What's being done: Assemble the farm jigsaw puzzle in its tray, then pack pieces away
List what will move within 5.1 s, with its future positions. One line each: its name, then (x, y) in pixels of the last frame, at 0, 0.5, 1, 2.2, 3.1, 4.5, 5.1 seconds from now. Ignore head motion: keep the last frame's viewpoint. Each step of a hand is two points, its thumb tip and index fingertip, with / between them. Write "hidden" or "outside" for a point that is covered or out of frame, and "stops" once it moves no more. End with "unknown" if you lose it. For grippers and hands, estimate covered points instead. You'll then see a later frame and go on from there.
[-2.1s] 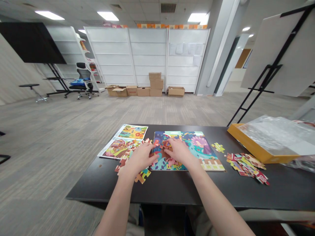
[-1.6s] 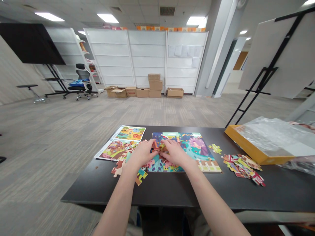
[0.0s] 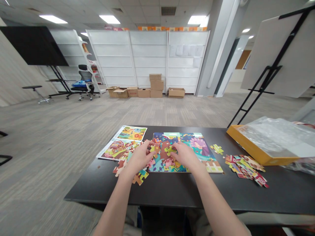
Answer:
pink pig puzzle piece: (169, 163) (169, 162) (170, 160) (167, 160) (168, 163) (163, 165) (165, 165)
pink and brown corner puzzle piece: hidden hidden hidden (146, 160) (151, 163) (153, 166) (155, 165)
left hand: (154, 152)/(154, 147) (151, 147)/(149, 144) (153, 153)/(152, 149) (149, 164)/(149, 155) (153, 167)/(153, 162) (152, 170)/(155, 165) (152, 172)/(154, 160)
right hand: (172, 153)/(172, 150) (171, 171)/(166, 158) (172, 165)/(171, 160) (163, 163)/(169, 155) (171, 169)/(163, 163) (162, 170)/(160, 168) (167, 171)/(163, 164)

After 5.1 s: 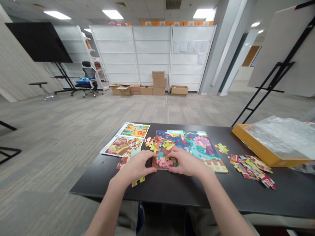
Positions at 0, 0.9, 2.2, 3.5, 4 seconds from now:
pink and yellow puzzle piece: hidden hidden (135, 164) (155, 137) (157, 140)
left hand: (154, 169)/(157, 158) (134, 151)/(133, 150) (139, 170)/(138, 161) (155, 139)/(151, 136) (158, 144)/(157, 136)
right hand: (170, 169)/(166, 162) (172, 169)/(167, 162) (164, 165)/(167, 163) (176, 139)/(176, 141) (170, 149)/(172, 144)

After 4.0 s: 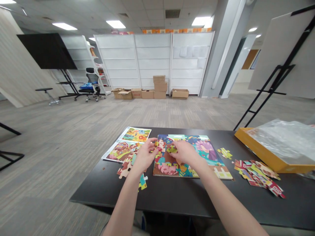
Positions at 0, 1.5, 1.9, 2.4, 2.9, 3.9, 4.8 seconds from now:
lime green puzzle piece: (172, 149) (183, 147) (204, 145) (224, 152) stops
pink and yellow puzzle piece: (159, 145) (172, 151) (176, 154) (176, 154) (176, 154) (176, 154) (189, 152)
left hand: (160, 150)/(158, 141) (166, 149)/(167, 144) (155, 152)/(155, 146) (159, 157)/(156, 149) (154, 147)/(156, 146) (166, 151)/(165, 146) (164, 152)/(168, 147)
right hand: (172, 153)/(173, 148) (186, 146)/(185, 144) (206, 140)/(200, 141) (227, 151)/(220, 148) (217, 144)/(216, 142) (189, 144)/(188, 143) (191, 157)/(187, 149)

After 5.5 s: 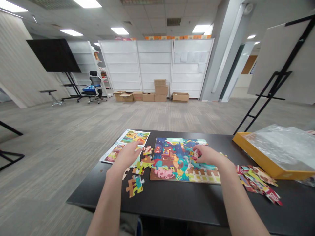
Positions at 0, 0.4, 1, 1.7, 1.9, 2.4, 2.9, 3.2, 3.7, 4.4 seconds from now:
pink and yellow puzzle piece: (195, 155) (200, 152) (195, 148) (178, 153) stops
red barn puzzle piece: hidden (132, 150) (140, 143) (171, 152) (170, 153) (171, 154) (171, 154) (171, 154) (168, 152) (168, 152)
left hand: (140, 148)/(143, 145) (132, 152)/(133, 148) (141, 149)/(141, 141) (169, 160)/(175, 149) (167, 159)/(171, 152) (168, 158)/(172, 157) (168, 158)/(173, 157) (168, 159)/(173, 156) (152, 150)/(156, 145) (144, 154)/(146, 150)
right hand: (199, 161)/(192, 152) (201, 156)/(198, 150) (191, 148)/(189, 147) (181, 153)/(176, 152) (183, 151)/(178, 151) (177, 158)/(176, 152) (176, 158)/(176, 152) (176, 158)/(175, 154) (177, 156)/(176, 152) (179, 157)/(178, 152)

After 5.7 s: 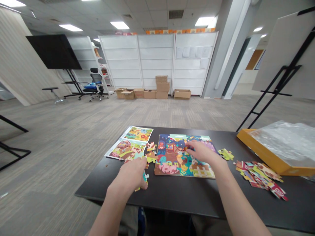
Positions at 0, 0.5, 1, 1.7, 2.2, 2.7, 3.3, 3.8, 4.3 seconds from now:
teal and green puzzle piece: (144, 178) (143, 175) (160, 160) (182, 153) (182, 154) (184, 156) hidden hidden hidden
left hand: (143, 188)/(145, 171) (142, 184)/(143, 169) (167, 166)/(164, 158) (180, 159)/(180, 150) (179, 160)/(181, 156) (180, 159)/(182, 157) (184, 159)/(180, 160) (184, 158)/(179, 160) (181, 160)/(182, 157)
right hand: (187, 150)/(185, 147) (186, 153)/(183, 147) (181, 159)/(177, 147) (187, 160)/(184, 152) (188, 162)/(183, 153) (187, 162)/(182, 154) (218, 155)/(217, 149) (238, 169)/(235, 160) unknown

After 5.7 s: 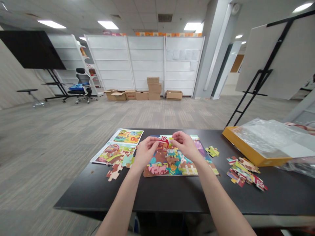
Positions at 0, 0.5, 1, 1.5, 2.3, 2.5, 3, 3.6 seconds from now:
red barn window puzzle piece: (165, 140) (169, 136) (166, 139) (165, 140) (171, 141) stops
left hand: (159, 142)/(157, 141) (159, 150)/(160, 150) (159, 153)/(161, 151) (159, 154)/(160, 155) (158, 154)/(160, 155) (164, 153)/(165, 153) (171, 156)/(172, 148) (173, 157)/(172, 148)
right hand: (171, 141)/(173, 139) (175, 135)/(175, 134) (171, 139)/(170, 137) (169, 140)/(170, 138) (177, 142)/(175, 140) (176, 143)/(174, 141) (173, 146)/(175, 144) (177, 142)/(175, 143)

